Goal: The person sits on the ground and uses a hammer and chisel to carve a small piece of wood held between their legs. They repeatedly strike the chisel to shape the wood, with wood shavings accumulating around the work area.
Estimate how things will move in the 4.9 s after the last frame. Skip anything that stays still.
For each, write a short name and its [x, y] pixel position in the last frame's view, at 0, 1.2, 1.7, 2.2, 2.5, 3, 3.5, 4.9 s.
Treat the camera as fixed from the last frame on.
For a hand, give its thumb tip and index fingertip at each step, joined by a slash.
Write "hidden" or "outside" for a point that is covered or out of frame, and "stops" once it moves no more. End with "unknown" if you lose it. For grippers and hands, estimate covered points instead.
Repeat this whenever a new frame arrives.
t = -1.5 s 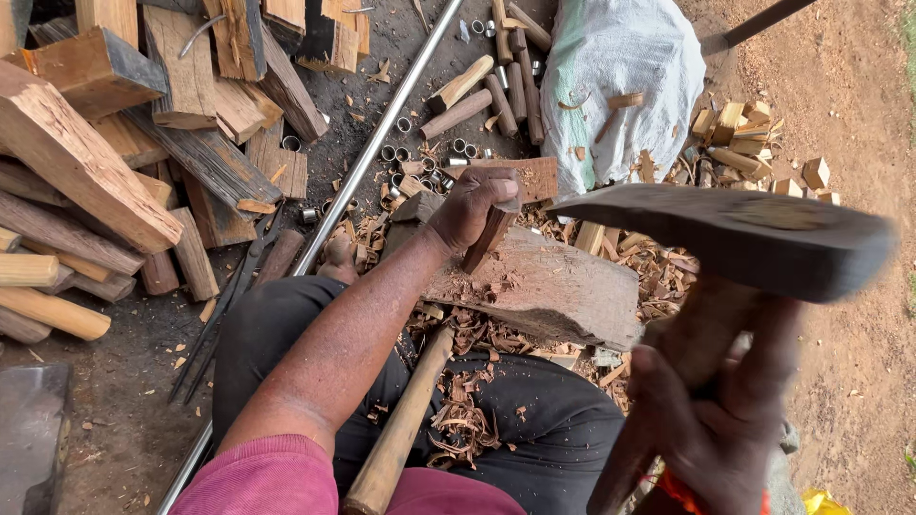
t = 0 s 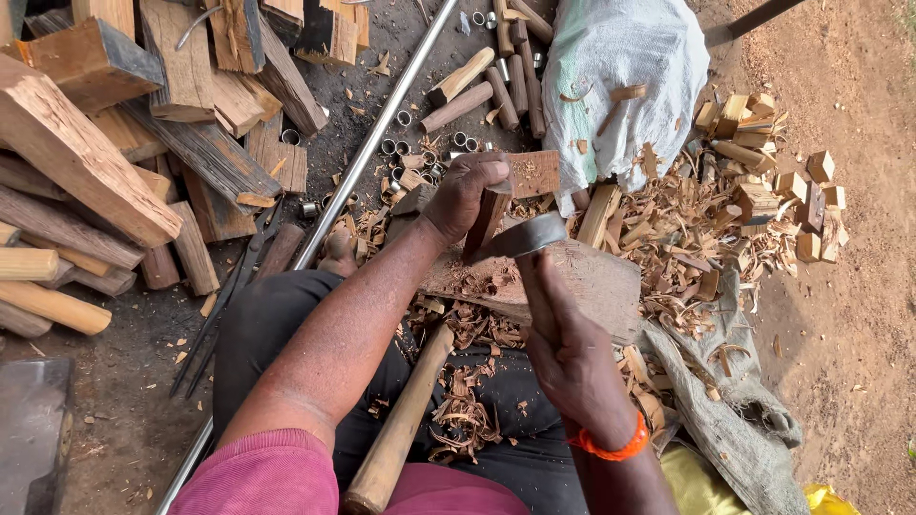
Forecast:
steel adze with wooden handle: [541, 279] [669, 290] [648, 289] [619, 275] [679, 271] [733, 290] [729, 290] [587, 284]
left hand: [501, 163]/[501, 190] [501, 177]/[492, 199] [503, 185]/[491, 204] [502, 179]/[497, 207] [500, 178]/[492, 202] [500, 186]/[493, 207] [504, 182]/[492, 201] [504, 170]/[497, 199]
right hand: [531, 330]/[548, 252] [610, 348]/[719, 261] [604, 356]/[687, 267] [581, 338]/[656, 256] [619, 343]/[732, 256] [645, 353]/[789, 273] [648, 359]/[794, 279] [562, 355]/[625, 263]

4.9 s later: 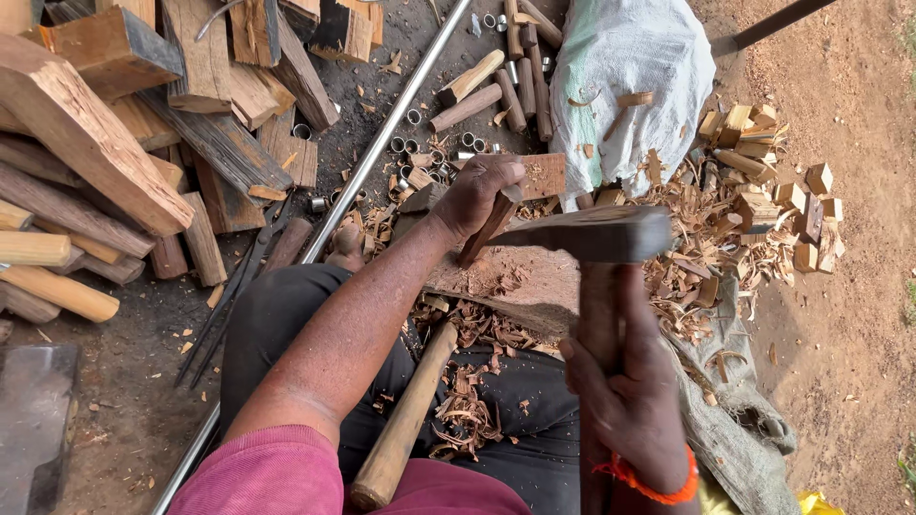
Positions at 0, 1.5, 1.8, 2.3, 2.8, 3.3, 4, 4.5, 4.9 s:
steel adze with wooden handle: [600, 282] [642, 271] [568, 267] [570, 268] [571, 268] [552, 285] [555, 290] [529, 283] [560, 294]
right hand: [572, 352]/[639, 263] [600, 356]/[676, 273] [557, 329]/[616, 237] [547, 333]/[592, 245] [547, 331]/[589, 244] [534, 353]/[568, 270] [532, 348]/[572, 263] [539, 350]/[581, 265] [548, 357]/[583, 278]

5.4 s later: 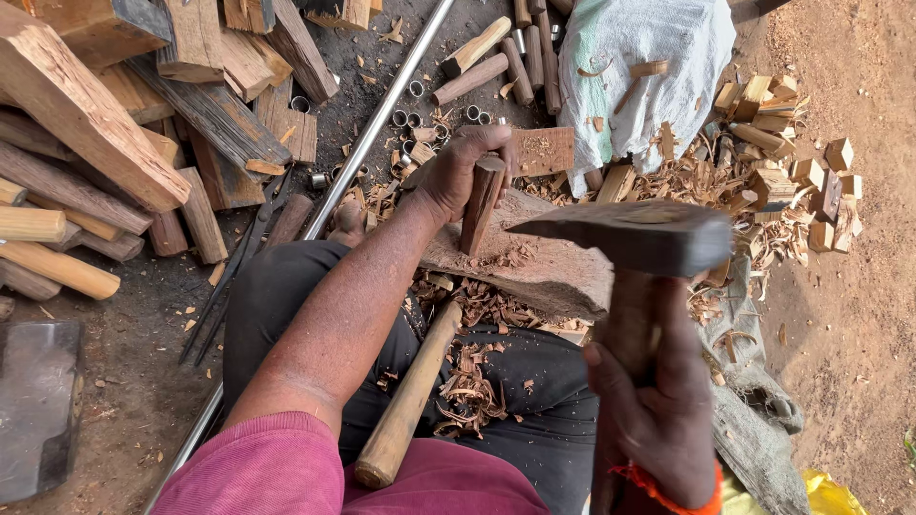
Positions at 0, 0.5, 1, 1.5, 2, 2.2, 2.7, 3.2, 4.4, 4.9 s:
steel adze with wooden handle: [637, 293] [603, 284] [589, 270] [539, 269] [515, 271] [590, 270] [617, 278] [632, 296] [654, 333] [646, 324]
short reddish-brown wood piece: [481, 205] [483, 211] [486, 211] [482, 203] [473, 206] [476, 205] [473, 206] [502, 208] [529, 401] [279, 328]
left hand: [502, 130]/[508, 167] [505, 142]/[506, 170] [507, 149]/[507, 174] [498, 142]/[501, 166] [508, 139]/[501, 176] [513, 143]/[507, 177] [507, 137]/[501, 169] [509, 130]/[535, 148] [575, 390]/[545, 352] [332, 319]/[319, 307]
right hand: [594, 355]/[667, 272] [577, 355]/[639, 276] [558, 339]/[613, 250] [533, 333]/[568, 250] [515, 336]/[540, 258] [567, 345]/[615, 268] [580, 345]/[643, 260] [600, 341]/[659, 278] [617, 381]/[678, 334] [600, 379]/[660, 330]

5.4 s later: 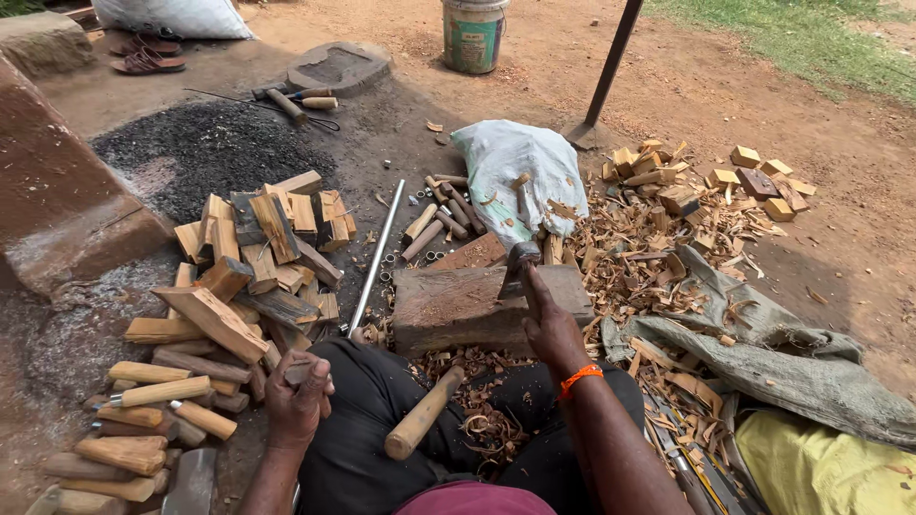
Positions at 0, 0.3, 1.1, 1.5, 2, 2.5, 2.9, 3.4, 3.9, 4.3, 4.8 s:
steel adze with wooden handle: [525, 280] [529, 282] [516, 254] [491, 225] [465, 195] [469, 195] [469, 205] [466, 199] [474, 207] [442, 217] [452, 199]
short reddish-brown wood piece: [302, 381] [306, 390] [412, 238] [416, 226] [412, 229] [415, 236] [415, 238] [417, 240] [424, 244] [409, 235] [415, 236]
left hand: [322, 363]/[320, 366] [319, 373]/[324, 374] [407, 206]/[415, 221] [412, 200]/[424, 213] [410, 204]/[422, 216] [414, 211]/[425, 223] [414, 213]/[426, 225] [417, 214]/[427, 226] [425, 219]/[436, 230] [402, 209]/[412, 219] [413, 208]/[425, 219]
right hand: [528, 323]/[534, 265] [530, 327]/[539, 270] [513, 298]/[524, 247] [498, 266]/[501, 217] [471, 239]/[474, 183] [466, 233]/[481, 184] [470, 247]/[480, 195] [464, 242]/[476, 190] [477, 250]/[488, 199] [453, 258]/[452, 204] [460, 242]/[459, 190]

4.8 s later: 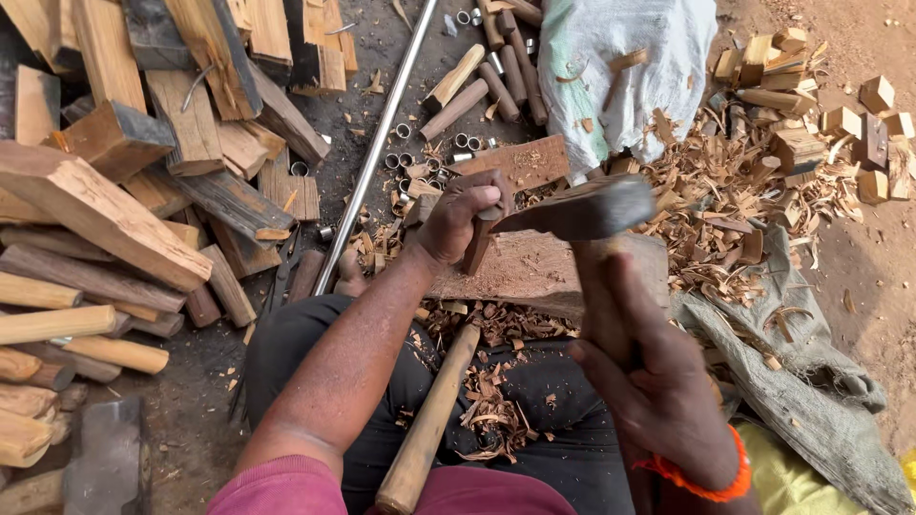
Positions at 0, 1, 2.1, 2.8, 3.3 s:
steel adze with wooden handle: [593, 262] [627, 249] [559, 260] [596, 269] [580, 272]
right hand: [575, 353]/[619, 259] [594, 347]/[659, 249] [558, 331]/[604, 238] [575, 351]/[621, 260] [555, 345]/[598, 251]

